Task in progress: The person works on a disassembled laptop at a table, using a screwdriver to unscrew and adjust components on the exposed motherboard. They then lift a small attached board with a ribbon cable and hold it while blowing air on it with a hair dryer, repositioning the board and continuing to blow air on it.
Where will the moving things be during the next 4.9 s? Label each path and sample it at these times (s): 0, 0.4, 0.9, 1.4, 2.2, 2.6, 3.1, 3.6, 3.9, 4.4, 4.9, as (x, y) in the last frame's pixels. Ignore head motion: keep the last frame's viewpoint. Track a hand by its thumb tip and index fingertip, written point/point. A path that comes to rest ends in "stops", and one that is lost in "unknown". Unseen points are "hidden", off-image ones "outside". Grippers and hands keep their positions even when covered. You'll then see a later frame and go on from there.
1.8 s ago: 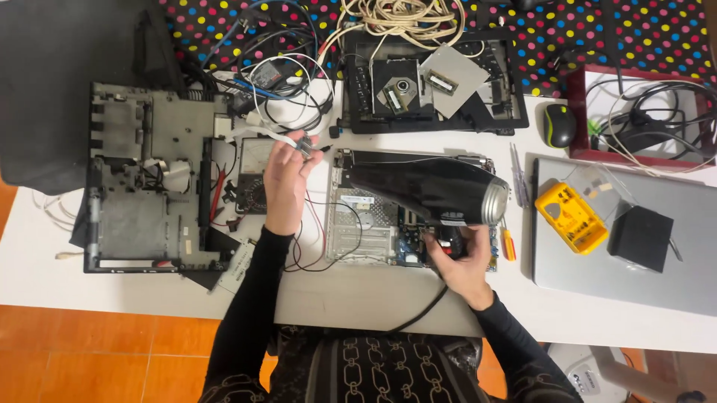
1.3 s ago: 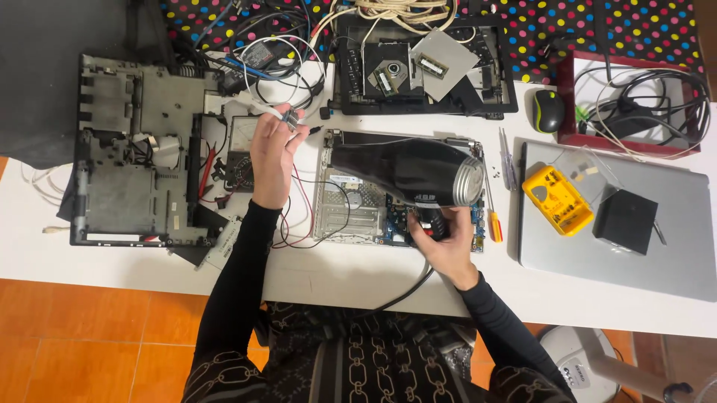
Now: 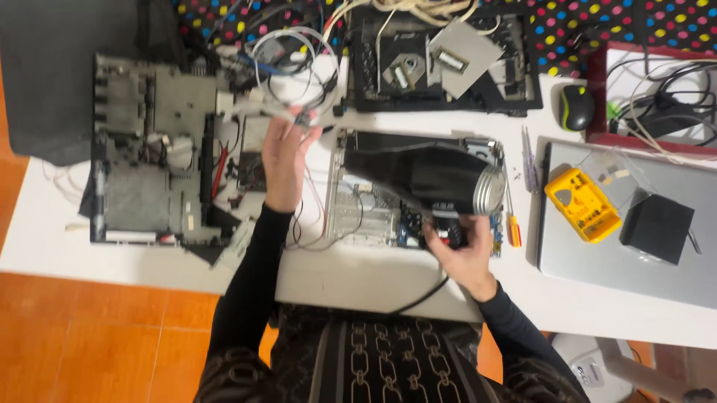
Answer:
black hair dryer: (431, 180) (423, 163) (442, 160) (457, 161) (444, 174) (445, 171) (429, 172) (440, 163) (454, 162) (454, 164) (462, 161)
small blue circuit board with white ribbon cable: (303, 120) (316, 122) (336, 134) (331, 135) (342, 145) (326, 135) (313, 129) (299, 125) (319, 133) (324, 138) (318, 139)
left hand: (294, 130)/(296, 127) (306, 126)/(317, 109) (323, 137)/(343, 122) (338, 148)/(320, 111) (347, 161)/(337, 122) (338, 152)/(321, 117) (329, 141)/(299, 115) (320, 140)/(286, 111) (332, 147)/(305, 116) (338, 154)/(314, 119) (332, 152)/(311, 123)
right hand: (429, 229)/(453, 210) (423, 217)/(451, 200) (434, 212)/(462, 192) (442, 211)/(472, 195) (434, 219)/(464, 197) (435, 217)/(463, 197) (425, 218)/(450, 205) (432, 216)/(458, 201) (440, 213)/(469, 199) (440, 213)/(469, 201) (444, 212)/(474, 198)

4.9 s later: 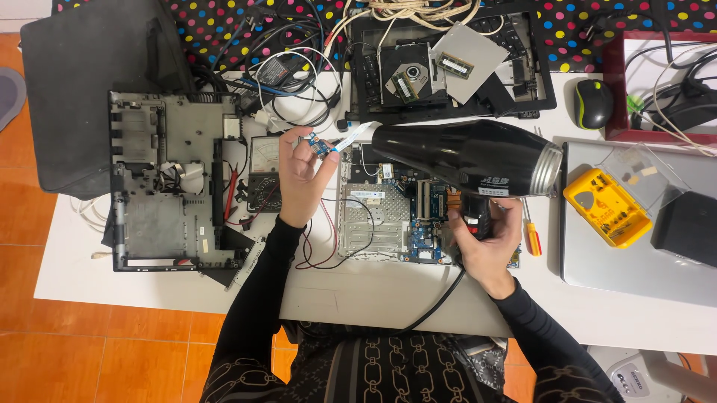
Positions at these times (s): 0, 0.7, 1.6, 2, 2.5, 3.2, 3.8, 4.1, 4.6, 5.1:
black hair dryer: (470, 159) (460, 162) (447, 168) (448, 166) (446, 166) (446, 165) (449, 168) (456, 165) (455, 170) (451, 173)
small blue circuit board with white ribbon cable: (319, 146) (331, 150) (333, 147) (318, 138) (314, 139) (325, 144) (327, 142) (337, 148) (341, 150) (345, 153)
left hand: (335, 158)/(311, 131) (346, 164)/(320, 129) (347, 164)/(329, 125) (337, 155)/(310, 120) (333, 152)/(304, 118) (341, 155)/(314, 124) (341, 155)/(317, 123) (348, 160)/(326, 123) (352, 164)/(334, 125) (356, 169)/(344, 133)
right hand: (454, 214)/(485, 198) (449, 218)/(477, 199) (441, 222)/(468, 200) stops

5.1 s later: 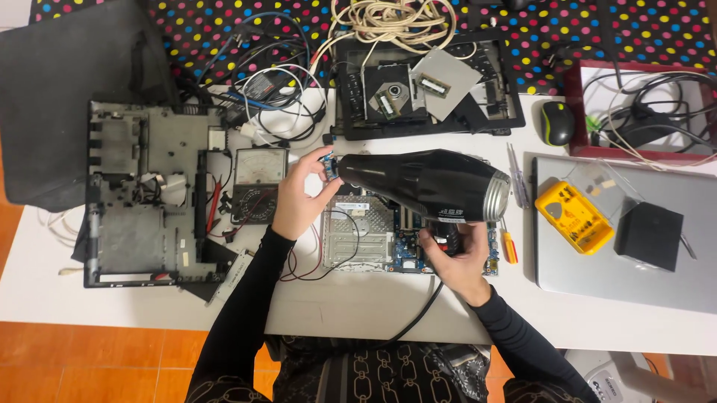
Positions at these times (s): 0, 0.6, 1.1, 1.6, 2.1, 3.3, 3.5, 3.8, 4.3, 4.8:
small blue circuit board with white ribbon cable: (329, 167) (329, 166) (330, 166) (317, 162) (314, 162) (316, 159) (314, 160) (315, 161) (316, 161) (321, 163)
left hand: (340, 182)/(328, 147) (341, 180)/(327, 145) (339, 180)/(324, 144) (332, 173)/(309, 143) (329, 173)/(301, 143) (330, 172)/(307, 141) (330, 171)/(306, 140) (329, 173)/(306, 141) (329, 172)/(306, 141) (330, 177)/(311, 145)

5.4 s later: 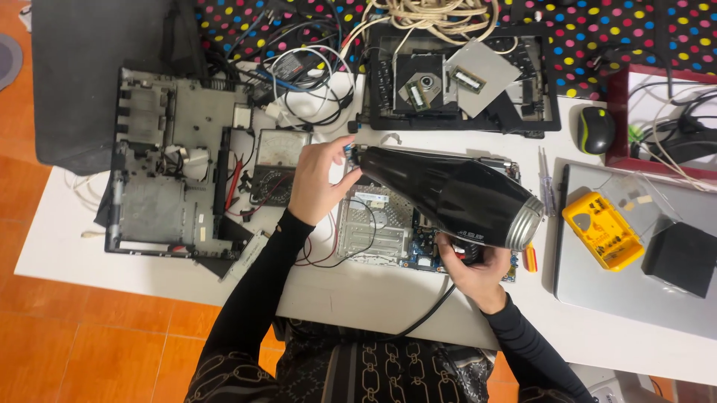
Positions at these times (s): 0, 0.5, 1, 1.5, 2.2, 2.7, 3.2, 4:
black hair dryer: (453, 198) (457, 194) (454, 198) (460, 198) (476, 188) (469, 191) (466, 191) (494, 186)
small blue circuit board with white ribbon cable: (352, 154) (341, 146) (328, 130) (344, 145) (350, 153) (351, 152) (355, 153) (334, 134)
left hand: (359, 171)/(351, 137) (351, 158)/(333, 128) (324, 140)/(322, 112) (328, 157)/(352, 126) (343, 172)/(353, 126) (344, 172)/(354, 128) (349, 171)/(354, 130) (343, 157)/(331, 114)
right hand: (442, 238)/(463, 217) (446, 237)/(473, 215) (442, 240)/(464, 219) (445, 239)/(471, 217) (453, 233)/(487, 212) (449, 235)/(481, 212) (449, 234)/(480, 212) (461, 231)/(501, 209)

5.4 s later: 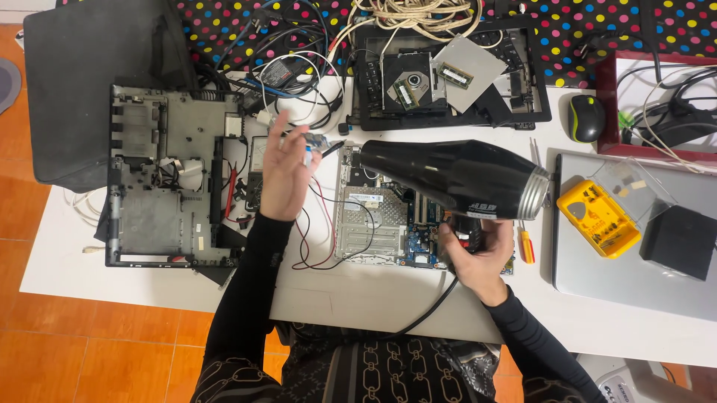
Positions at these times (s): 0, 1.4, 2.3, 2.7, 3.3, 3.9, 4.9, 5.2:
black hair dryer: (462, 180) (464, 178) (463, 177) (462, 175) (446, 180) stops
small blue circuit board with white ribbon cable: (313, 144) (277, 144) (314, 141) (331, 145) (339, 151) stops
left hand: (302, 145)/(291, 113) (285, 150)/(268, 116) (314, 147)/(316, 123) (330, 153)/(324, 120) (350, 173)/(337, 122) stops

